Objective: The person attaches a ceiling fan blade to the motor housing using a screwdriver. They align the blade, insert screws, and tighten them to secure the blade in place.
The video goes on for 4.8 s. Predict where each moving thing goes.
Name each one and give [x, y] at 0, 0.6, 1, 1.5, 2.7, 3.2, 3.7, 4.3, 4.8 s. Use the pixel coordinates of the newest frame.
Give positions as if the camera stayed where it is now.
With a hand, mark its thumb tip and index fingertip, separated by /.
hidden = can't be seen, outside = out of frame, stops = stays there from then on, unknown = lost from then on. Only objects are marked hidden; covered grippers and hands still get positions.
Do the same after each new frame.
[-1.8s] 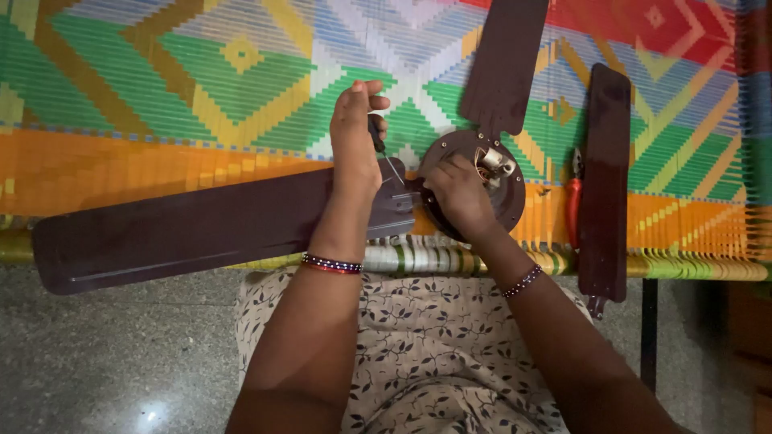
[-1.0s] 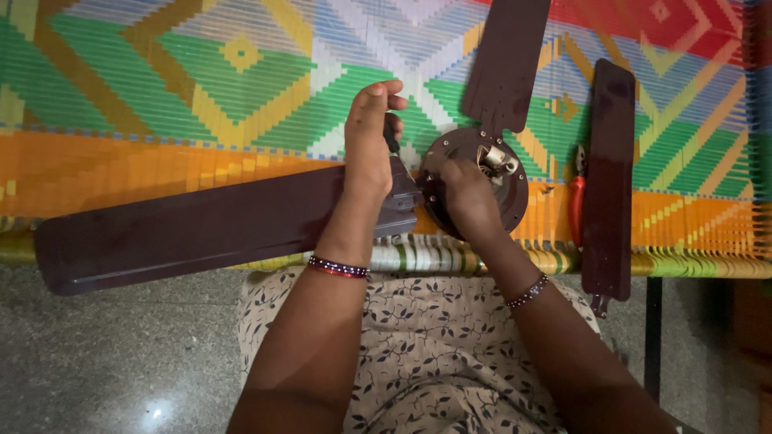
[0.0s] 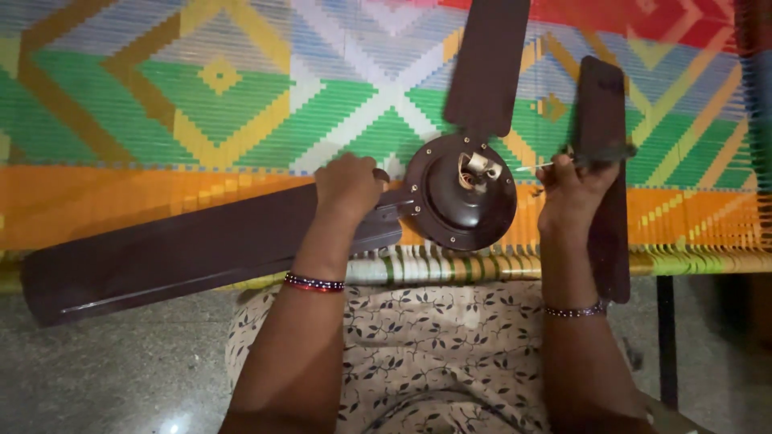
black-handled screwdriver: [581, 157] [567, 158] [560, 149] [504, 155] [459, 172] [465, 168] [465, 167] [464, 175] [460, 175]
left hand: [384, 182]/[372, 178] [375, 179]/[377, 168] [405, 178]/[416, 172] [390, 181]/[398, 165] [393, 171]/[405, 161] [389, 168]/[399, 167] [357, 153]/[360, 150] [357, 169]/[347, 163] [345, 161]/[347, 158]
right hand: [559, 155]/[607, 139] [552, 154]/[584, 145] [539, 147]/[621, 133] [482, 162]/[566, 120] [448, 181]/[494, 146] [454, 177]/[504, 137] [455, 179]/[503, 137] [451, 187]/[499, 145] [449, 186]/[494, 145]

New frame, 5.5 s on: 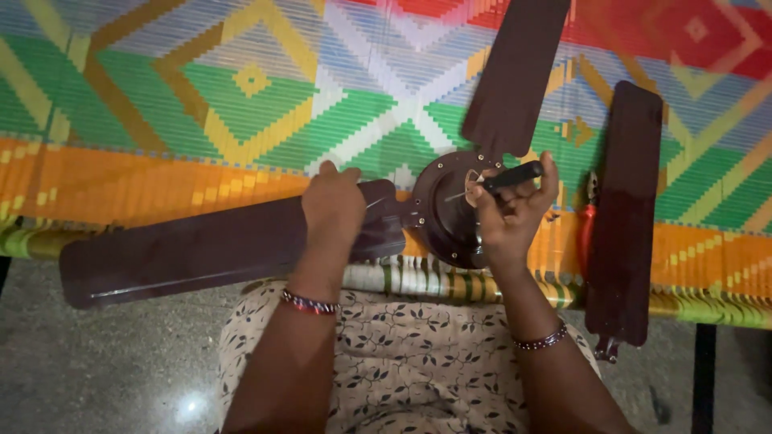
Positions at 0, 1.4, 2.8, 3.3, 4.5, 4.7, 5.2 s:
black-handled screwdriver: [497, 181] [570, 179] [510, 192] [506, 192] [563, 180] [540, 181] [528, 181]
left hand: [350, 185]/[357, 179] [372, 178]/[386, 176] [369, 186]/[388, 182] [368, 187]/[386, 182] [369, 189]/[384, 185] [376, 187]/[388, 184] [397, 196]/[414, 191]
right hand: [478, 192]/[546, 157] [553, 173]/[612, 147] [494, 193]/[511, 197] [483, 195]/[505, 182] [542, 173]/[544, 177] [522, 180]/[528, 180] [513, 185]/[525, 184]

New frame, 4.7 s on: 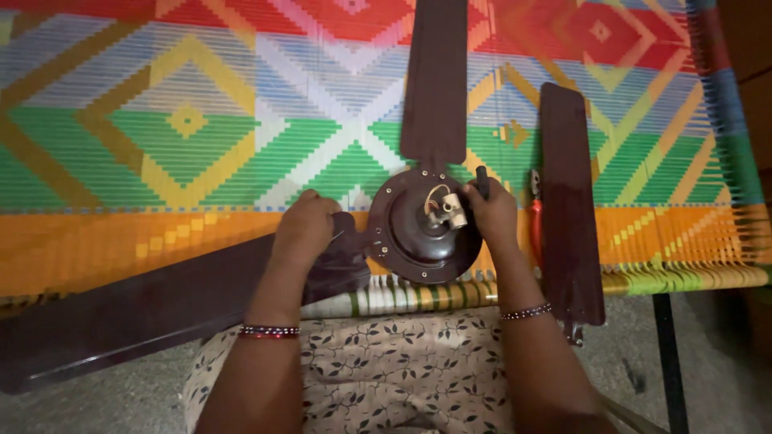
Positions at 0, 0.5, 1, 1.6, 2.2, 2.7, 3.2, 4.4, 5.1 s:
black-handled screwdriver: [484, 186] [474, 186] [474, 189] [499, 180] [502, 176] [502, 176] [496, 177] [471, 186] [471, 183]
left hand: [327, 213]/[339, 208] [349, 219]/[365, 212] [347, 217]/[365, 210] [369, 210]/[372, 202] [373, 219]/[383, 220] [374, 215]/[379, 213] [368, 209]/[378, 203] [372, 224]/[378, 220] [372, 224]/[377, 222]
right hand: [467, 187]/[474, 186] [461, 193]/[472, 189] [461, 195]/[476, 191] [481, 174]/[488, 170] [482, 166]/[489, 160] [480, 167]/[490, 158] [472, 168]/[482, 155] [459, 178]/[484, 148] [458, 176]/[481, 147]

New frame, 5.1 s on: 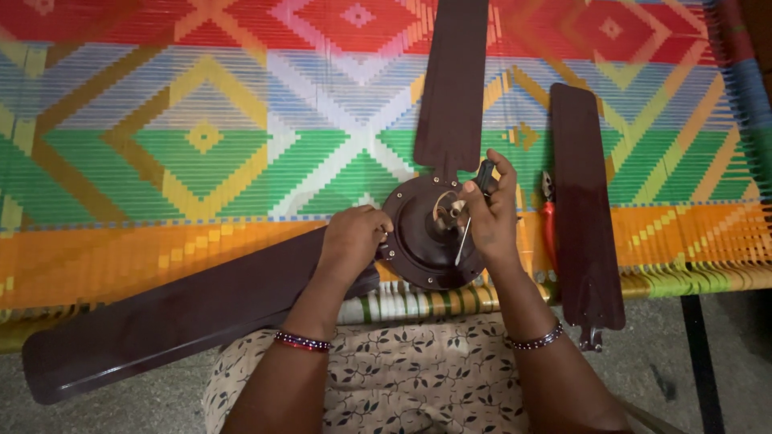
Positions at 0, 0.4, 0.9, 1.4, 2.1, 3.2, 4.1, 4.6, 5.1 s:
black-handled screwdriver: [480, 190] [481, 190] [447, 207] [424, 219] [416, 224] stops
left hand: [383, 233]/[387, 231] [384, 233]/[388, 231] [384, 236]/[390, 231] [350, 207]/[356, 199] [352, 225]/[352, 220] [351, 224]/[354, 217] [360, 226]/[356, 212] [354, 230]/[354, 220] [353, 230]/[355, 224]
right hand: [467, 184]/[490, 154] [467, 182]/[490, 152] [440, 213]/[476, 168] [419, 226]/[437, 186] [413, 229]/[420, 196] [408, 230]/[410, 201] [412, 230]/[412, 203] [406, 230]/[407, 205] [397, 233]/[416, 214]

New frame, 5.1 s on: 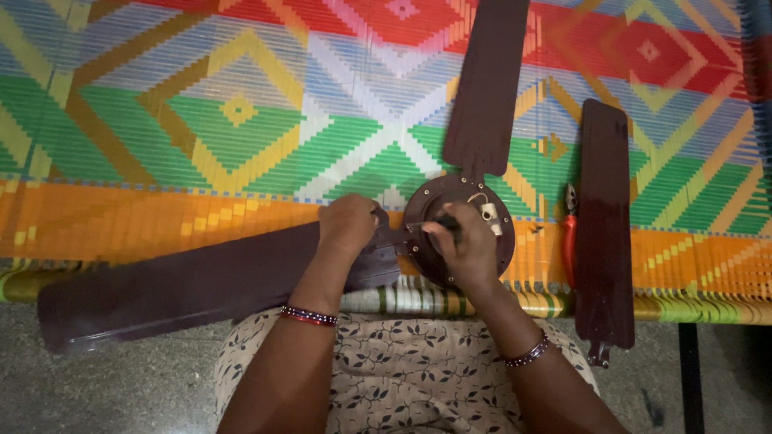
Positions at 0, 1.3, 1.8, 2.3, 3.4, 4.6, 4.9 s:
black-handled screwdriver: [442, 223] [435, 217] [440, 218] [438, 217] [429, 212] [404, 189] [412, 191]
dark brown fan blade: [218, 278] [219, 278] [220, 279] [221, 276] [220, 276] [232, 275] [233, 275]
left hand: [376, 219]/[377, 213] [407, 227]/[412, 220] [398, 224]/[413, 221] [402, 225]/[413, 220] [442, 218]/[431, 202] [418, 193]/[432, 164] [425, 197]/[440, 168]
right hand: [424, 226]/[444, 209] [428, 225]/[440, 192] [421, 220]/[447, 195] [422, 223]/[440, 190] [437, 216]/[441, 187] [383, 281]/[367, 254] [373, 292]/[358, 264]

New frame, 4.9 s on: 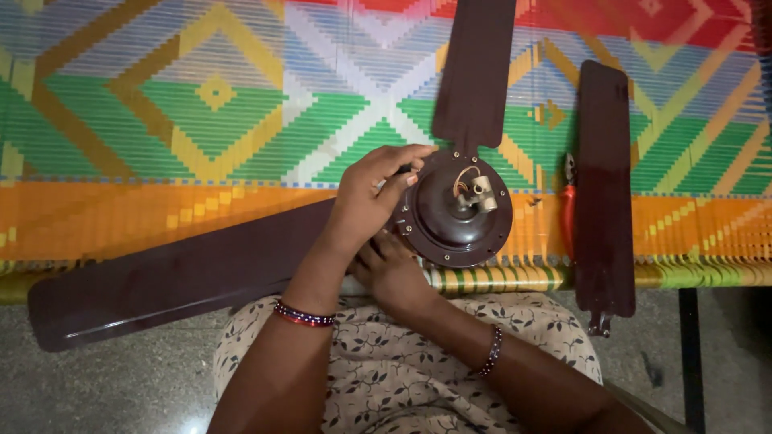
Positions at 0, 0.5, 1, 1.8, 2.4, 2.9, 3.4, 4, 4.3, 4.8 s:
black-handled screwdriver: [399, 172] [407, 178] [403, 178] [413, 180] stops
left hand: [413, 179]/[427, 147] [418, 185]/[435, 154] [415, 184]/[428, 150] [422, 187]/[440, 152] [414, 182]/[439, 150] [414, 178]/[440, 146] [422, 182]/[442, 148] [424, 184]/[436, 146] stops
right hand: [366, 278]/[349, 251] [368, 277]/[354, 252] [533, 173]/[531, 160] [505, 174]/[499, 177] [506, 167]/[501, 156] [473, 189]/[469, 182] [410, 208]/[415, 198] [411, 213]/[408, 207] [410, 217]/[412, 207] [413, 210]/[412, 205]

